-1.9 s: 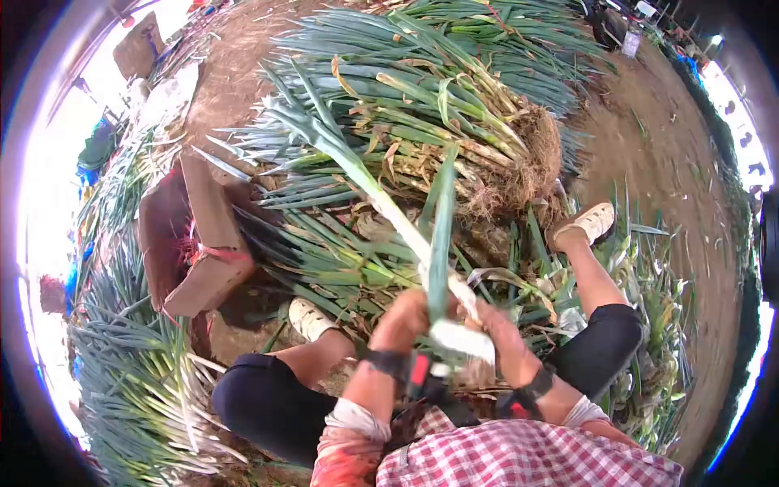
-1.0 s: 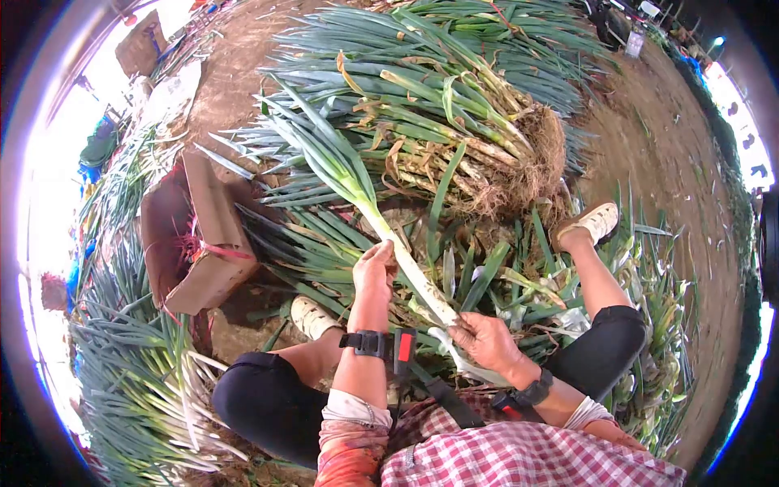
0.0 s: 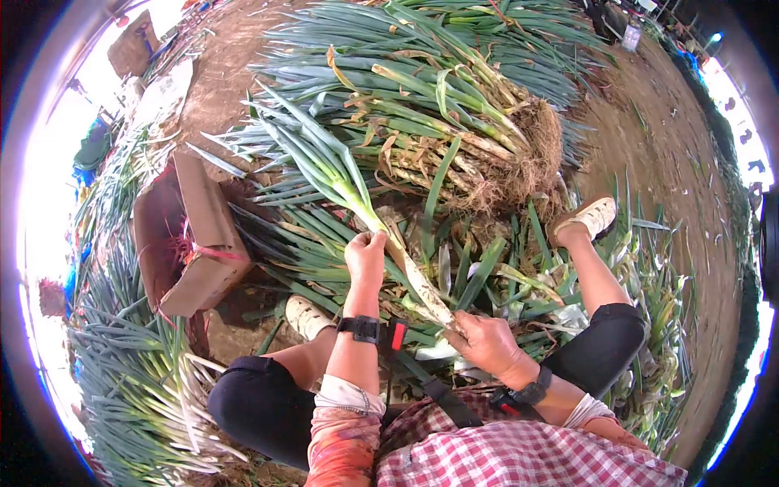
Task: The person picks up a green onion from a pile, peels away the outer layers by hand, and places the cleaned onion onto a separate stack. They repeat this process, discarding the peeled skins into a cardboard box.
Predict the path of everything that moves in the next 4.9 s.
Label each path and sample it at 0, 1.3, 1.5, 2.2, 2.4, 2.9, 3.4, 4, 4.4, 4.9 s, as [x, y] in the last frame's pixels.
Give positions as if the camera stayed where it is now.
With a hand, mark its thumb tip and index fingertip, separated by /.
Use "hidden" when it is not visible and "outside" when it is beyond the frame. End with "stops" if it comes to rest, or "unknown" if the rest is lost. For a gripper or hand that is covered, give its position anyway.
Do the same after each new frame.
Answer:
green onion with thick white stalk: [375, 225] [355, 261] [354, 263] [349, 266] [348, 266] [353, 251] [353, 266] [350, 278] [347, 271] [333, 270]
left hand: [380, 230]/[380, 239] [421, 270]/[419, 269] [543, 300]/[537, 297] [349, 273]/[366, 283] [352, 280]/[361, 289] [444, 341]/[438, 351] [368, 292]/[373, 296] [378, 296]/[374, 306] [403, 282]/[400, 270] [361, 280]/[367, 283]
right hand: [449, 334]/[463, 326] [439, 336]/[439, 322] [428, 333]/[424, 328] [416, 344]/[419, 337] [419, 341]/[421, 331] [442, 304]/[441, 312] [424, 340]/[436, 331] [418, 352]/[432, 350] [420, 331]/[428, 334] [441, 318]/[446, 320]

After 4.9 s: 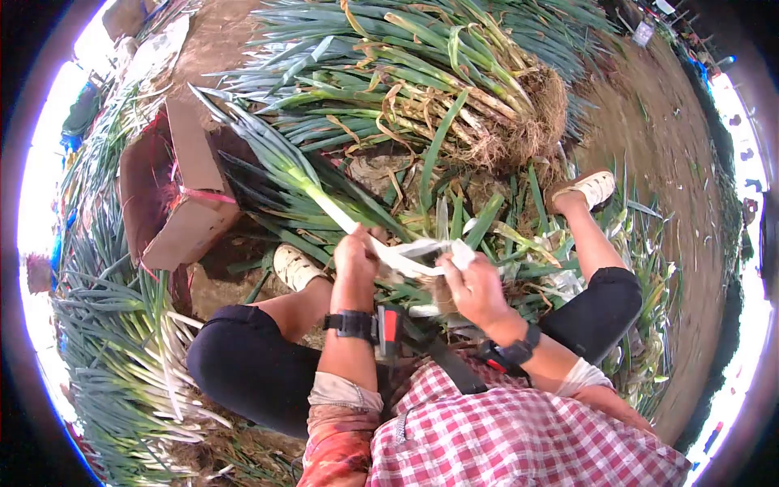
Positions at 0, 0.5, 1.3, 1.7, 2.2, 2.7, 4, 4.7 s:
green onion with thick white stalk: [331, 209] [336, 206] [338, 204] [302, 202] [240, 237] [99, 372] [160, 341] [161, 320]
left hand: [359, 223]/[365, 228] [366, 222]/[376, 227] [369, 214]/[375, 219] [317, 203]/[324, 211] [280, 261]/[287, 257] [114, 380]/[116, 372] [172, 363]/[167, 369] [173, 315]/[174, 322]
right hand: [447, 263]/[450, 267] [423, 226]/[422, 199] [458, 274]/[441, 289] [523, 316]/[513, 329] [480, 309]/[483, 301] [460, 310]/[464, 303] [387, 314]/[401, 305] [387, 311]/[406, 302]

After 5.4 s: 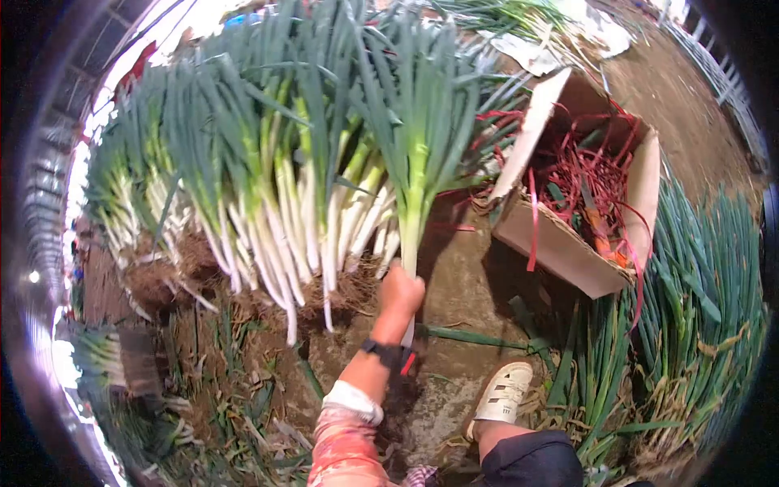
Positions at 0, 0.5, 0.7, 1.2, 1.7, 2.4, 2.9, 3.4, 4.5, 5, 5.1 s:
green onion with thick white stalk: [410, 237] [377, 418] outside outside hidden hidden hidden hidden hidden hidden hidden
left hand: [413, 280]/[399, 269] outside/[401, 458] outside unknown
right hand: [546, 464]/[549, 463] [550, 450]/[554, 445] [587, 430]/[599, 411] unknown

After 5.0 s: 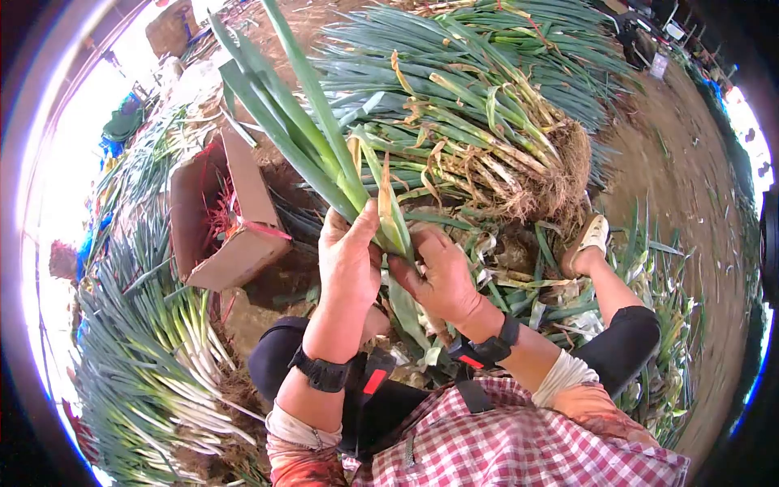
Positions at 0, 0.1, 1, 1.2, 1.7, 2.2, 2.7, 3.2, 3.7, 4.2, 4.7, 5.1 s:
slender green onion: [365, 213] [365, 215] [276, 244] [264, 238] [274, 250] [271, 276] [290, 318] [299, 318] [342, 250] [356, 254] [290, 250] [275, 256]
green onion with loose outer leaves: hidden hidden hidden hidden hidden hidden [434, 228] [438, 228] [523, 167] [384, 228] [299, 234] [289, 227]
left hand: [368, 206]/[368, 190] [369, 207]/[369, 191] [218, 200]/[230, 203] [205, 202]/[228, 194] [195, 215]/[229, 179] [157, 251]/[180, 200] [269, 228]/[288, 208] [294, 209]/[277, 189] [349, 199]/[339, 186] [369, 198]/[361, 197] [277, 192]/[268, 197] [245, 199]/[234, 203]
right hand: [396, 261]/[406, 242] [398, 264]/[414, 248] [408, 291]/[413, 265] [365, 289]/[370, 276] [370, 272]/[374, 284] [481, 313]/[487, 315] [483, 254]/[485, 255] [501, 287]/[499, 276] [495, 276]/[488, 262] [438, 298]/[430, 263] [470, 293]/[476, 281] [546, 284]/[549, 278]

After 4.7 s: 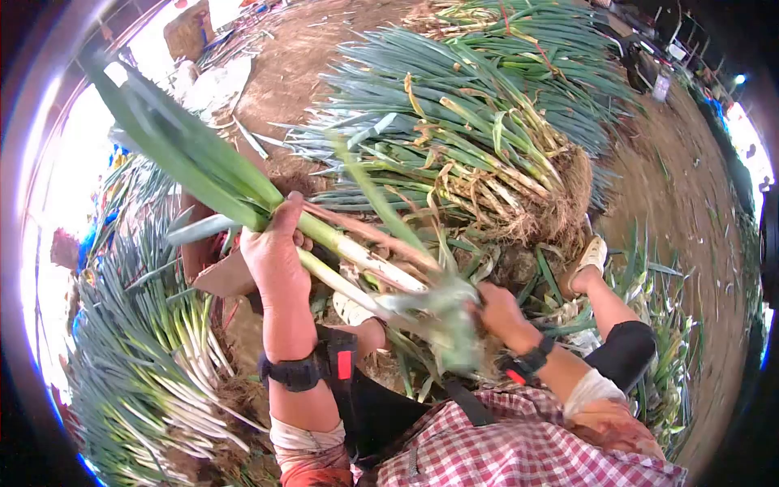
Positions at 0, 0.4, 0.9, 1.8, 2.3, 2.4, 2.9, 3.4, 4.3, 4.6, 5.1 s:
slender green onion: [304, 258] [288, 264] [318, 270] [298, 271] [334, 290] [334, 286] [314, 287] [276, 288] [286, 285] [307, 281] [300, 260]
green onion with loose outer leaves: [329, 237] [305, 237] [324, 236] [310, 247] [340, 261] [345, 254] [306, 256] [271, 259] [316, 277] [346, 266] [381, 249]
unpeeled green onion: hidden hidden hidden hidden hidden hidden [390, 250] [390, 250] [451, 293] [481, 285] [506, 281]
left hand: [299, 201]/[289, 205] [269, 205]/[257, 208] [312, 202]/[297, 205] [273, 213]/[274, 208] [312, 242]/[317, 217] [313, 235]/[316, 214] [266, 225]/[265, 216] [213, 219]/[220, 209] [252, 232]/[255, 238] [273, 221]/[274, 227] [296, 206]/[297, 210]
right hand: [472, 309]/[478, 298] [546, 303]/[548, 297] [344, 262]/[354, 246] [355, 263]/[350, 265] [372, 274]/[376, 290] [399, 277]/[405, 284] [526, 315]/[528, 316] [467, 272]/[448, 276] [508, 378]/[511, 376] [545, 370]/[547, 368] [574, 358]/[576, 360]

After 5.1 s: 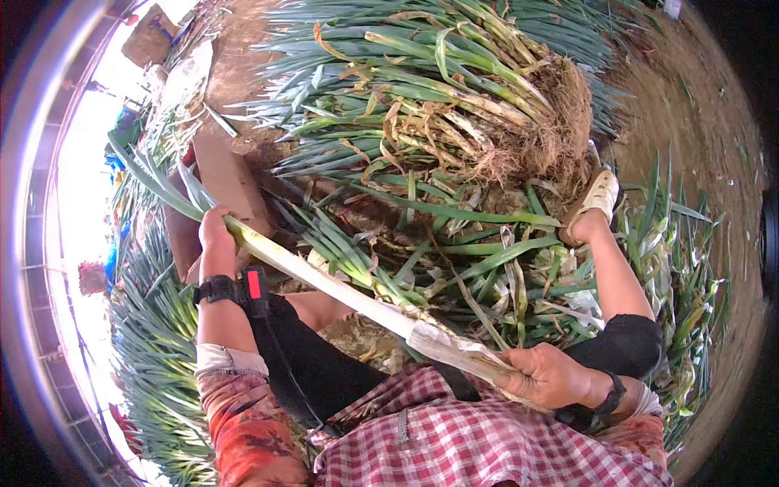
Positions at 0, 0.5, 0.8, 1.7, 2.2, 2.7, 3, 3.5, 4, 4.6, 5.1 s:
slender green onion: [238, 255] [230, 237] [227, 228] [179, 274] [178, 284] [178, 264] [272, 237] [299, 237] [115, 279] [186, 338] hidden
green onion with loose outer leaves: [268, 251] [285, 240] [239, 218] [186, 266] [196, 267] [189, 248] [278, 227] [302, 233] [113, 273] [190, 326] hidden
unpeeled green onion: [383, 286] [409, 287] [444, 266] hidden hidden [424, 244] stops
left hand: [223, 206]/[226, 209] [213, 207]/[220, 209] [182, 210]/[188, 208] [144, 250]/[150, 250] [138, 271]/[145, 269] [136, 226]/[157, 213] [276, 210]/[291, 212] [348, 248]/[349, 252] [132, 287]/[128, 281] [189, 333]/[193, 331] [145, 302]/[148, 282]
right hand: [496, 384]/[508, 380] [557, 369]/[548, 366] [568, 297]/[571, 280] [277, 233]/[293, 240] [488, 225]/[507, 209] [325, 342]/[332, 322] [332, 322]/[344, 328] [404, 345]/[407, 360] [493, 318]/[503, 328] [476, 318]/[489, 322] [464, 282]/[476, 266]

